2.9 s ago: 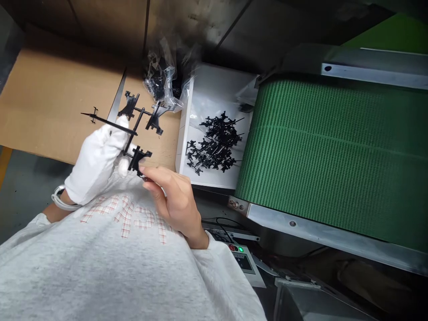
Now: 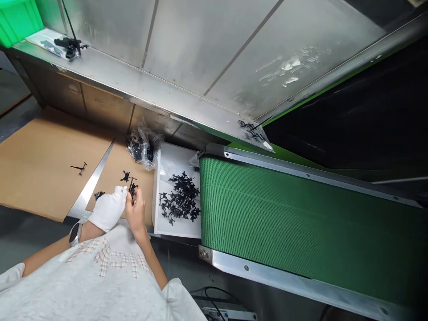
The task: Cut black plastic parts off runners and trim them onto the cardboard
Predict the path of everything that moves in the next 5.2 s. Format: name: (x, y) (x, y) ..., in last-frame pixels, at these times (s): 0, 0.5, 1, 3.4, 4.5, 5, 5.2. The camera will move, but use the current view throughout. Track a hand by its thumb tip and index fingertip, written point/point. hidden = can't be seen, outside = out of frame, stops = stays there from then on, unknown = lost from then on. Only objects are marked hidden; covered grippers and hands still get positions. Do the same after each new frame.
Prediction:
black plastic runner: (130, 188) (130, 192) (123, 191) (102, 163) stops
black plastic part: (126, 177) hidden hidden (115, 193) (129, 191) stops
black plastic part: (134, 190) (142, 191) (133, 196) hidden hidden hidden hidden
small metal trimming knife: (132, 216) (130, 217) hidden (135, 199) (147, 200) stops
left hand: (125, 191)/(125, 196) (120, 178)/(118, 189) (122, 179)/(123, 186) (116, 178)/(114, 187) (127, 186)/(121, 191) (128, 187)/(128, 188) (123, 182)/(125, 181)
right hand: (127, 192)/(131, 198) (136, 189)/(142, 196) (124, 200)/(133, 203) (115, 197)/(117, 187) (128, 196)/(128, 189) stops

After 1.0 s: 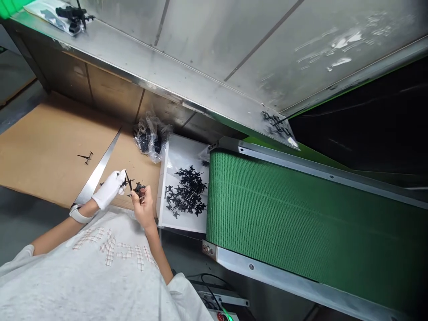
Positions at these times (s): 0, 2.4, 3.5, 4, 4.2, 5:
black plastic runner: (129, 184) (108, 154) stops
black plastic part: hidden (121, 185) (135, 184) (136, 183) (135, 184) (130, 193)
small metal trimming knife: hidden (141, 192) (154, 194) (154, 193) (154, 193) (148, 201)
left hand: (129, 171)/(129, 178) (122, 170)/(120, 178) (134, 179)/(128, 184) (135, 180)/(134, 181) (130, 175)/(132, 174) (132, 182)/(130, 205)
right hand: (130, 192)/(139, 196) (121, 189)/(124, 178) (134, 189)/(135, 182) (134, 185)/(132, 184) (136, 186)/(133, 184) (137, 195)/(124, 190)

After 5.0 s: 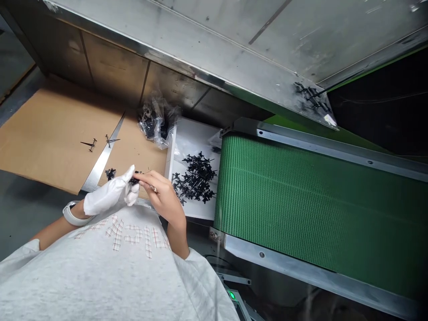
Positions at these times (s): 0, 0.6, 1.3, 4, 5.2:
black plastic part: (134, 180) (142, 182) (143, 180) (145, 195) (161, 198)
small metal trimming knife: (152, 188) (161, 185) (163, 183) (154, 202) (169, 204)
left hand: (135, 168)/(134, 193) (145, 178)/(141, 193) (145, 178)/(137, 190) (147, 189)/(128, 217) unknown
right hand: (141, 182)/(127, 177) (143, 178)/(136, 173) (143, 178)/(138, 168) (144, 208)/(151, 194) (162, 211)/(173, 190)

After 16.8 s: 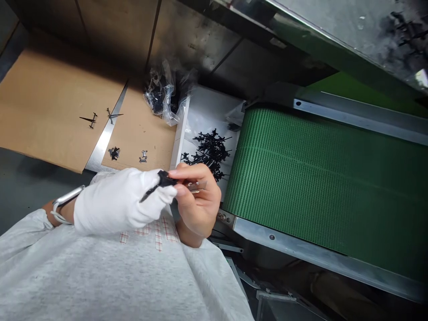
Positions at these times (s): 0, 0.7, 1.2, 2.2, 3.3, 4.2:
black plastic part: (161, 182) (168, 176) (186, 168) (177, 175) (170, 191) (168, 183)
small metal trimming knife: (191, 185) (197, 179) (198, 174) (204, 188) (195, 186) (185, 181)
left hand: (175, 185)/(160, 198) (168, 177)/(162, 170) (175, 170)/(181, 164) (166, 177)/(186, 172) (177, 177)/(144, 211) (183, 182)/(149, 212)
right hand: (174, 188)/(168, 175) (172, 176)/(174, 172) (179, 169)/(179, 165) (177, 173)/(174, 159) (168, 183)/(155, 169) (184, 186)/(167, 158)

